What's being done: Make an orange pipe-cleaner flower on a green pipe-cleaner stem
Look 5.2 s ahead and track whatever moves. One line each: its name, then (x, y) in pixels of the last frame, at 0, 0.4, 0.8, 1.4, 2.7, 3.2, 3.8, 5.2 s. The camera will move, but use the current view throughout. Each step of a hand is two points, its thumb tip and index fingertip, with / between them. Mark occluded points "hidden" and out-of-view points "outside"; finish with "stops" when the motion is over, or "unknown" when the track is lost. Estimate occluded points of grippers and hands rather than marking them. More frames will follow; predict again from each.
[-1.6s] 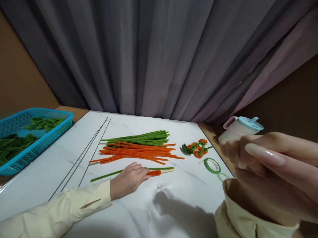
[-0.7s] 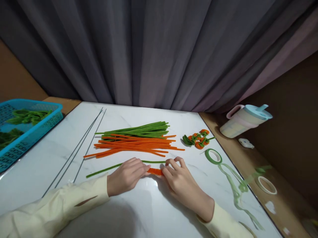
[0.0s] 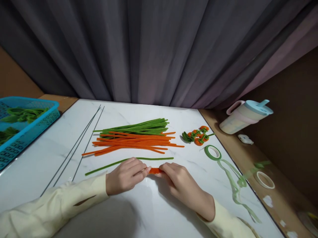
coiled orange pipe cleaner: (155, 171) (154, 165) (155, 165) (156, 172) (156, 176) (156, 173) (161, 181) (143, 198)
thin wooden stick: hidden (143, 164) hidden hidden hidden hidden hidden (249, 159)
left hand: (146, 173)/(152, 173) (147, 166)/(147, 166) (146, 165)/(148, 166) (145, 171)/(151, 168) (144, 175)/(156, 174) (146, 172)/(155, 171) (170, 192)/(170, 194) (163, 198)/(145, 199)
right hand: (162, 173)/(162, 179) (172, 171)/(163, 171) (170, 169)/(162, 171) (158, 172)/(168, 179) (157, 178)/(164, 188) (157, 176)/(161, 183) (179, 192)/(167, 189) (256, 170)/(253, 174)

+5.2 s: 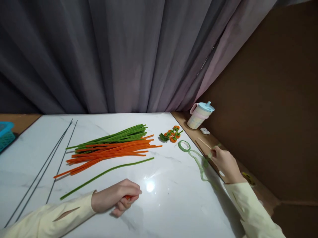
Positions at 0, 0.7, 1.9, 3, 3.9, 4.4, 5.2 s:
coiled orange pipe cleaner: (129, 197) (122, 197) (132, 141) (139, 157) (142, 156) (144, 158) (145, 164)
green pipe cleaner stem: (109, 170) (83, 181) (146, 178) (147, 181) (143, 195) (135, 188) (149, 161)
left hand: (145, 191)/(131, 198) (141, 187)/(136, 204) (133, 130)/(134, 138) (137, 139)/(138, 150) (141, 140)/(146, 146) (147, 151)/(151, 156) (152, 158)/(152, 163)
right hand: (212, 152)/(211, 155) (93, 173)/(86, 178) (151, 189)/(146, 182) (147, 186)/(142, 188) (137, 183)/(140, 194) (146, 173)/(147, 179) (169, 145)/(165, 148)

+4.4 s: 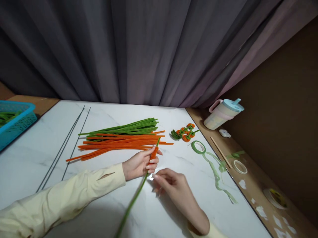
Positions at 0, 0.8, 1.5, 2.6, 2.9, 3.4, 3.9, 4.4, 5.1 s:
coiled orange pipe cleaner: (154, 155) (154, 162) (152, 159) (151, 161) (151, 160) (153, 163) (154, 152) (157, 156) (155, 156)
green pipe cleaner stem: (141, 184) (158, 158) (172, 158) (167, 154) (167, 152) (168, 154) (169, 146) (172, 151) (172, 151)
left hand: (157, 148)/(161, 154) (162, 157)/(162, 162) (159, 151)/(159, 161) (159, 148)/(158, 164) (158, 151)/(161, 161) (162, 153)/(159, 165) (160, 148)/(156, 153) (159, 148)/(161, 160) (162, 150)/(159, 165)
right hand: (155, 172)/(155, 178) (184, 146)/(178, 147) (191, 200)/(187, 203) (159, 187)/(151, 184) (162, 178)/(156, 182) (164, 176)/(157, 180) (168, 173)/(160, 173) (169, 175)/(161, 173) (157, 185)/(155, 188)

